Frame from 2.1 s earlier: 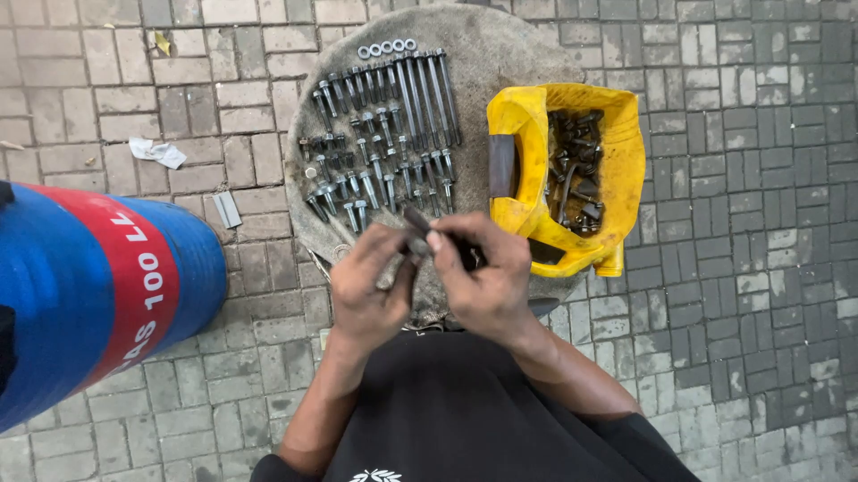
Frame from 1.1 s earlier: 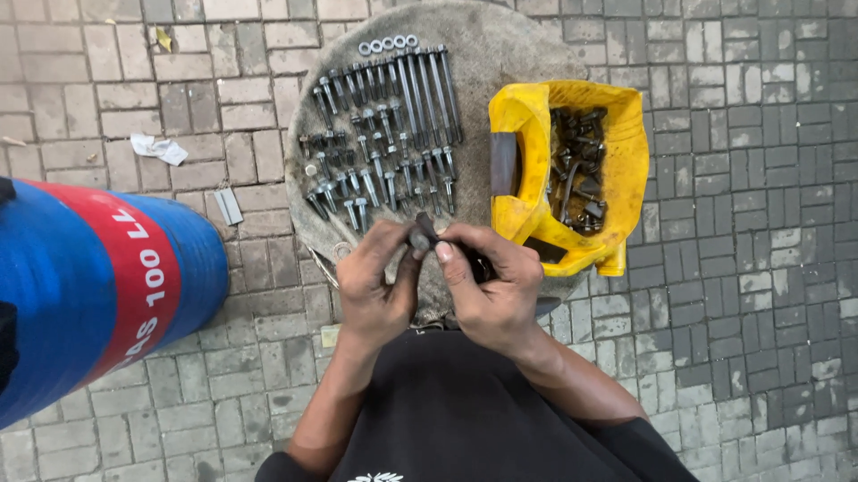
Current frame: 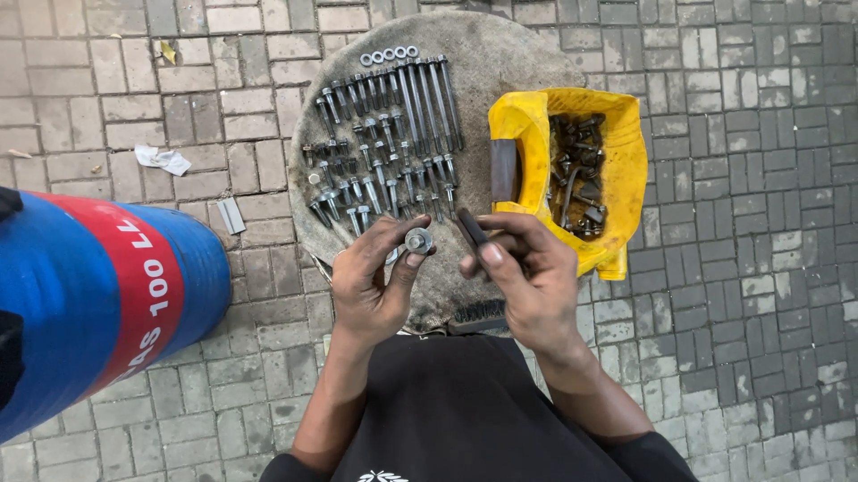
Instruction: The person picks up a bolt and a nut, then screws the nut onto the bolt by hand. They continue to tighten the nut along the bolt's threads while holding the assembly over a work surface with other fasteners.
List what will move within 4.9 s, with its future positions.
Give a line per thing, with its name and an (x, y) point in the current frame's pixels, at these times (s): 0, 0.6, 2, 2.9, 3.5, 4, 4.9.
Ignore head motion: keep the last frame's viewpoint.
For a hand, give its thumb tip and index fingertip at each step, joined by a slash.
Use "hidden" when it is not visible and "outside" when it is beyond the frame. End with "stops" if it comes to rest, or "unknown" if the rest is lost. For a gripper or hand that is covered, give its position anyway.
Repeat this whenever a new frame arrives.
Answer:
short silver flange bolt: (418, 241) (450, 254) (444, 255) (430, 252) (418, 239) (418, 230) (423, 232)
dark folded sandpaper strip: (473, 234) (452, 246) (454, 242) (446, 271) (439, 270) (437, 249) (433, 235)
left hand: (415, 247)/(425, 218) (433, 274)/(446, 218) (435, 255)/(445, 244) (416, 246)/(426, 232) (395, 235)/(409, 218) (407, 232)/(416, 216) (401, 228)/(413, 223)
right hand: (486, 250)/(476, 229) (469, 239)/(472, 240) (457, 238)/(462, 215) (441, 246)/(448, 220) (432, 249)/(437, 220) (439, 241)/(436, 227) (441, 222)/(431, 215)

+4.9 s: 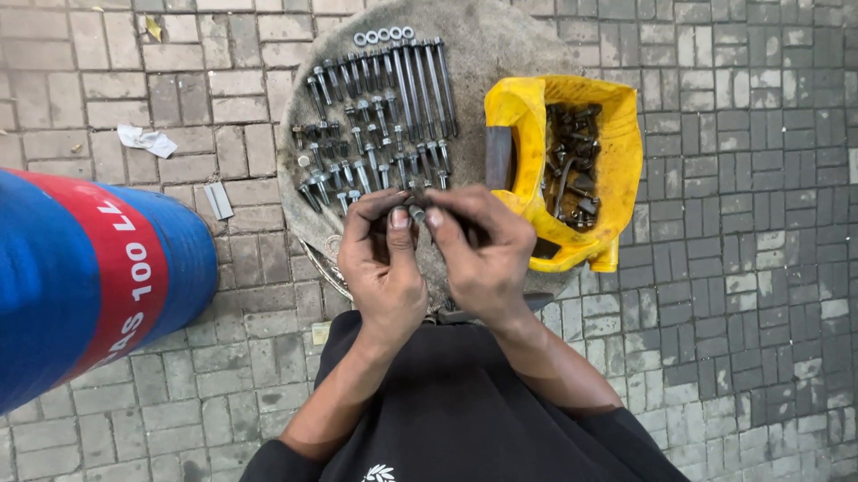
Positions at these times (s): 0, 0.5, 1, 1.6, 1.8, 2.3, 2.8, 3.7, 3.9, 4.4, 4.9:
short silver flange bolt: (416, 214) (391, 202) (409, 209) (412, 213) (407, 207) (425, 213) (464, 223) (513, 245) (532, 245) (541, 232) (512, 188)
dark folded sandpaper strip: (426, 217) (438, 236) (425, 242) (428, 244) (424, 247) (445, 252) (457, 252) (523, 270) (535, 267) (567, 244) (548, 207)
left hand: (393, 209)/(406, 205) (374, 202)/(384, 191) (387, 204)/(403, 193) (389, 212)/(403, 204) (379, 207)/(394, 196) (406, 200)/(424, 192) (443, 219)/(454, 210) (510, 247)/(507, 226) (530, 243)/(523, 237) (535, 234)/(534, 221) (514, 190)/(510, 182)
right hand: (435, 203)/(424, 195) (440, 211)/(441, 196) (431, 198)/(427, 192) (428, 197)/(425, 188) (421, 203)/(415, 191) (447, 217)/(442, 209) (461, 225)/(460, 211) (528, 243)/(527, 230) (539, 243)/(539, 231) (562, 213)/(554, 209) (554, 179)/(540, 165)

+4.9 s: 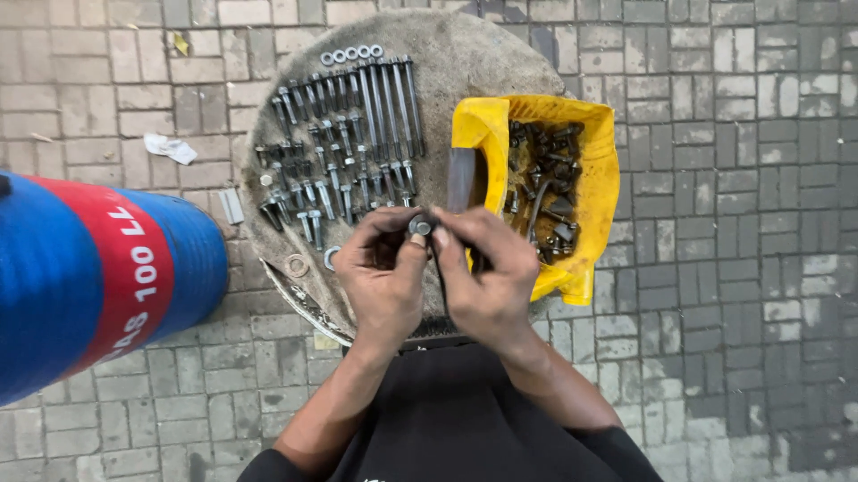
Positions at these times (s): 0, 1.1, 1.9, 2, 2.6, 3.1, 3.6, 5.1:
short silver flange bolt: (420, 229) (426, 215) (421, 219) (422, 218) (430, 250) (425, 267) (431, 272) (426, 240)
dark folded sandpaper strip: (437, 257) (458, 259) (441, 264) (441, 270) (455, 278) (468, 264) (451, 304) (442, 286)
left hand: (421, 232)/(419, 222) (420, 219)/(421, 208) (417, 224)/(416, 213) (415, 226)/(415, 212) (430, 253)/(420, 242) (424, 276)/(426, 258) (423, 274)/(427, 260) (417, 241)/(424, 227)
right hand: (446, 226)/(427, 211) (461, 225)/(457, 209) (448, 212)/(432, 207) (449, 230)/(436, 225) (459, 236)/(446, 233) (470, 215)/(464, 206) (455, 250)/(448, 240) (447, 240)/(435, 235)

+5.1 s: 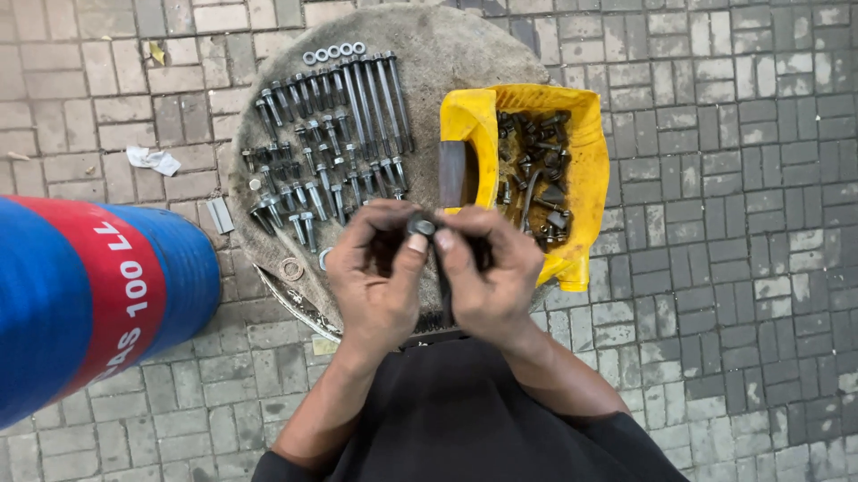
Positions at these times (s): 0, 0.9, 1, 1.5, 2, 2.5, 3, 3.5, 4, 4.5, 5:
short silver flange bolt: (422, 228) (425, 245) (429, 246) (436, 246) (438, 243) (443, 249) (449, 247) (415, 223) (429, 228) (429, 219) (423, 213)
dark folded sandpaper strip: (441, 272) (457, 267) (457, 268) (447, 272) (448, 261) (454, 265) (466, 260) (445, 240) (435, 217) (441, 238) (438, 228)
left hand: (414, 229)/(420, 215) (419, 258)/(426, 233) (418, 254)/(431, 230) (418, 240)/(432, 223) (447, 270)/(422, 227) (444, 261)/(435, 233) (444, 262)/(444, 231) (408, 236)/(406, 214) (423, 239)/(420, 220) (426, 228)/(421, 209) (417, 221)/(416, 205)
right hand: (444, 226)/(432, 222) (464, 240)/(462, 228) (464, 241)/(461, 227) (453, 243)/(450, 224) (454, 235)/(446, 227) (455, 233)/(455, 234) (461, 230)/(458, 229) (445, 247)/(449, 234) (451, 211)/(442, 202) (457, 205)/(447, 193) (452, 210)/(444, 196)

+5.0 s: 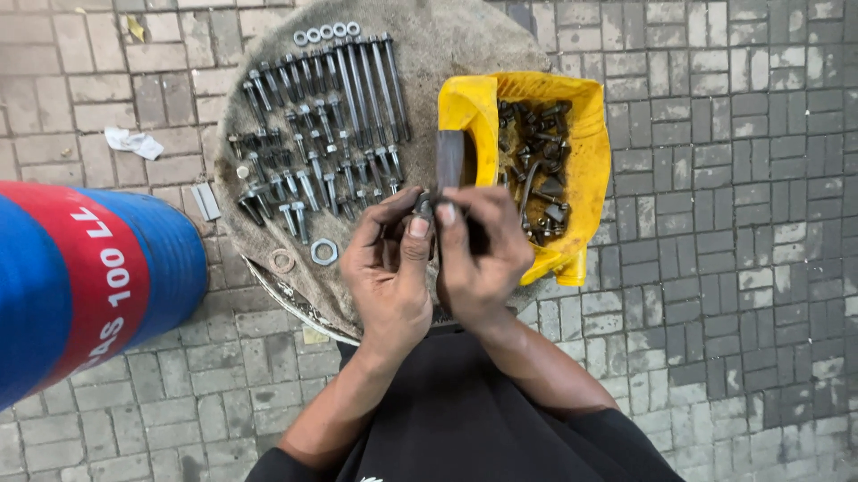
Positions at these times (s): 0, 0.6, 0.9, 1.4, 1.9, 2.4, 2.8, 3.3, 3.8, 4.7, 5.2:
short silver flange bolt: (424, 209) (406, 189) (399, 185) (409, 191) (426, 193) (428, 190) (422, 189) (414, 196) (374, 184) (408, 208) (425, 220)
dark folded sandpaper strip: (440, 225) (425, 222) (443, 222) (427, 225) (439, 215) (443, 217) (438, 220) (425, 192) (396, 224) (430, 240) (442, 231)
left hand: (418, 218)/(417, 200) (395, 208)/(393, 181) (391, 203)/(387, 182) (406, 206)/(403, 185) (421, 210)/(418, 187) (424, 206)/(421, 185) (418, 204)/(416, 181) (413, 213)/(409, 189) (367, 203)/(365, 177) (402, 216)/(400, 190) (428, 226)/(437, 197)
right hand: (455, 206)/(447, 192) (437, 221)/(433, 218) (460, 202)/(463, 184) (441, 188)/(435, 172) (455, 173)/(449, 159) (451, 180)/(451, 169) (445, 180)/(442, 170) (434, 174)/(431, 160) (399, 224)/(398, 219) (430, 206)/(429, 199) (444, 205)/(444, 196)

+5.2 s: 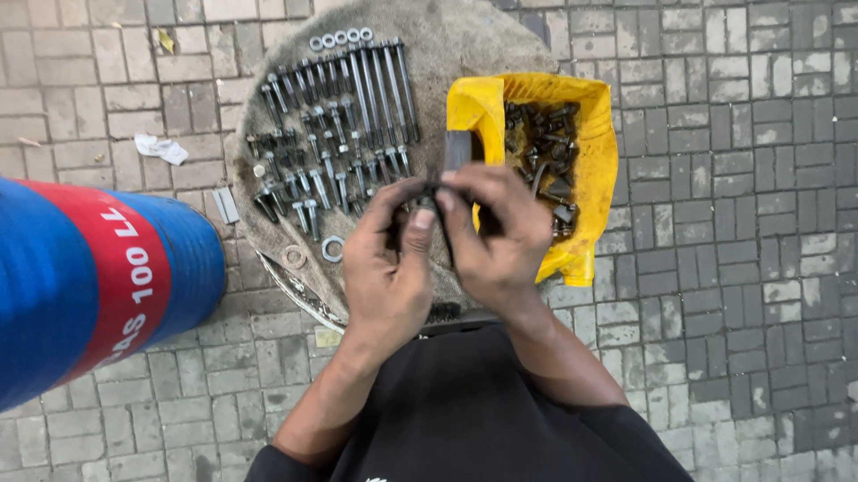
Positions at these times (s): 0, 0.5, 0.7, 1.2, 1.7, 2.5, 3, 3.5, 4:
short silver flange bolt: (425, 205) (429, 203) (417, 196) (412, 190) (411, 195) (410, 213) (444, 243) (440, 254) (430, 252)
dark folded sandpaper strip: (441, 214) (438, 196) (435, 216) (429, 223) (431, 215) (461, 243) (465, 247) (455, 245) (468, 249)
left hand: (428, 210)/(437, 182) (421, 209)/(429, 176) (410, 206)/(416, 173) (410, 200)/(412, 170) (398, 206)/(406, 176) (382, 210)/(415, 199) (438, 259)/(459, 266) (450, 266)/(455, 274) (416, 257)/(421, 293)
right hand: (444, 190)/(443, 180) (453, 173)/(447, 161) (437, 195)/(436, 186) (440, 192)/(434, 179) (436, 216)/(439, 213) (470, 219)/(472, 203) (464, 217)/(462, 204) (451, 244)/(448, 233) (457, 234)/(450, 233)

